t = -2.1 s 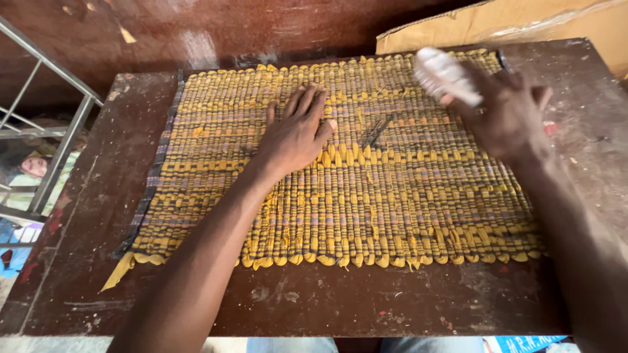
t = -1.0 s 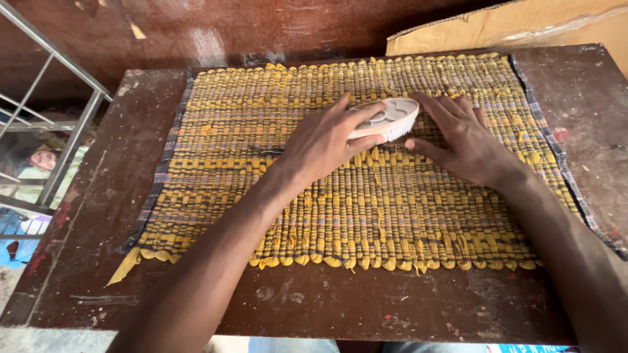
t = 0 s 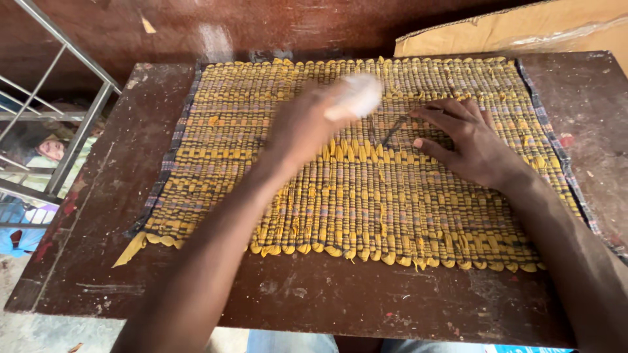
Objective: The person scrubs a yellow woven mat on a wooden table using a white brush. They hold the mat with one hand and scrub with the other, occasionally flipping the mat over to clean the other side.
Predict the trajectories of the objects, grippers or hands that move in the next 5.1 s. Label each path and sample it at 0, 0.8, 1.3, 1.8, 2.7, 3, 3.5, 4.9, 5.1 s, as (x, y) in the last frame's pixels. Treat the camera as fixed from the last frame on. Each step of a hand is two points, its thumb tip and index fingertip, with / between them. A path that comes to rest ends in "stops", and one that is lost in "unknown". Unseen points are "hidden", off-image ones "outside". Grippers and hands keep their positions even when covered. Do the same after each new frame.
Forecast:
white oval scrub brush: (353, 98) (322, 92) (366, 93) (280, 77) (261, 71) (377, 110) (305, 77) (276, 66) (368, 103)
left hand: (348, 121)/(342, 89) (326, 113)/(314, 82) (365, 116)/(361, 75) (294, 99)/(274, 71) (274, 88)/(253, 60) (367, 128)/(367, 84) (316, 108)/(299, 56) (295, 92)/(276, 56) (363, 127)/(361, 85)

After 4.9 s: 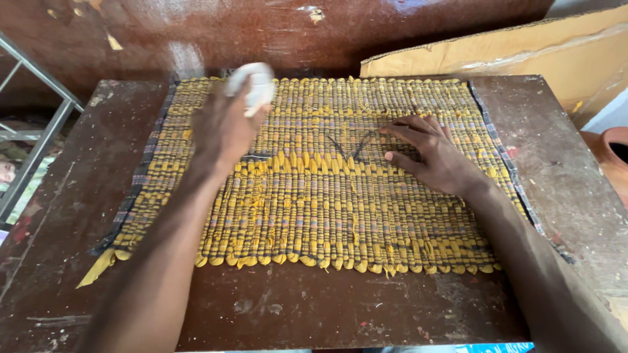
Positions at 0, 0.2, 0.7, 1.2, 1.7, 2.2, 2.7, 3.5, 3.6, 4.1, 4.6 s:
white oval scrub brush: (250, 88) (338, 122) (263, 92) (371, 146) (420, 99) (406, 115) (386, 127) (428, 110) (424, 110) (421, 114) (420, 116)
left hand: (269, 112)/(250, 79) (335, 145)/(332, 106) (279, 116)/(258, 74) (360, 177)/(365, 111) (324, 137)/(319, 110) (316, 136)/(316, 113) (340, 161)/(317, 113) (353, 173)/(354, 153) (340, 152)/(336, 138) (330, 149)/(346, 144) (345, 148)/(342, 143)
right hand: (386, 160)/(381, 131) (386, 161)/(381, 132) (388, 160)/(384, 125) (379, 177)/(377, 117) (417, 120)/(431, 80) (405, 132)/(415, 96) (394, 150)/(395, 119) (431, 113)/(435, 95) (427, 116)/(432, 98) (421, 120)/(427, 101) (421, 122)/(428, 104)

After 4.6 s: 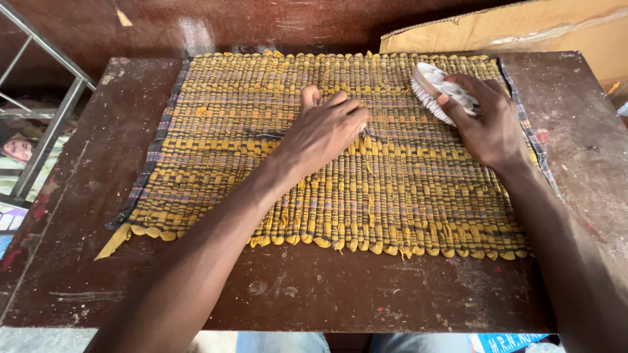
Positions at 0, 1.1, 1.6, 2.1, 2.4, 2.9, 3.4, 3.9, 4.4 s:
white oval scrub brush: (444, 93) (421, 108) stops
left hand: (362, 126)/(358, 122) (357, 135)/(344, 141) (341, 135)/(335, 135) (327, 132)/(329, 138) (333, 135)/(335, 140) (335, 149)/(339, 143) (324, 144)/(338, 141) (330, 148)/(337, 146) (331, 148)/(335, 139)
right hand: (444, 99)/(453, 80) (421, 126)/(423, 90) stops

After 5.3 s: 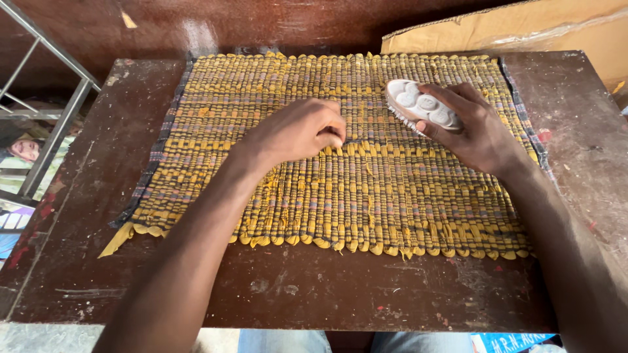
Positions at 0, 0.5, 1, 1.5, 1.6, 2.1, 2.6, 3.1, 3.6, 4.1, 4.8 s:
white oval scrub brush: (423, 106) (422, 105) (423, 105) (435, 94) (428, 100) (425, 103) (422, 103) (414, 109) (401, 116) (482, 75) (537, 65)
left hand: (336, 146)/(340, 144) (334, 151)/(338, 143) (333, 149)/(334, 148) (337, 149)/(336, 148) (339, 147)/(339, 147) (341, 139)/(338, 137) (359, 139)/(349, 94) (360, 133)/(341, 90) (358, 133)/(343, 92) (361, 133)/(349, 93) (373, 143)/(363, 102)
right hand: (420, 129)/(423, 89) (421, 128)/(424, 88) (420, 128)/(425, 86) (437, 110)/(442, 74) (427, 118)/(424, 86) (420, 121)/(438, 76) (421, 122)/(419, 88) (412, 129)/(409, 92) (406, 133)/(399, 104) (468, 98)/(485, 63) (512, 85)/(545, 49)

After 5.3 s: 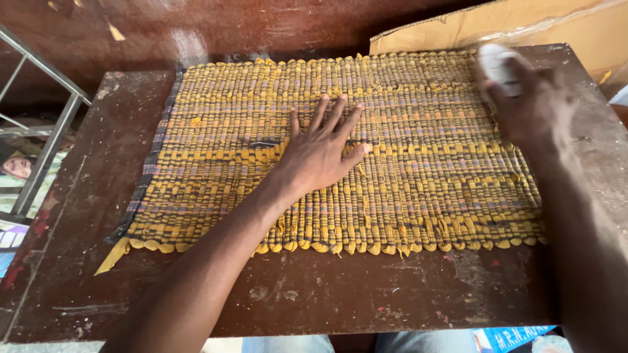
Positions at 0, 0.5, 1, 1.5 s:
white oval scrub brush: (501, 72) (392, 124) (473, 75) (494, 78)
right hand: (486, 83)/(508, 56) (394, 151)/(387, 97) (465, 90)/(469, 67) (480, 86)/(503, 52)

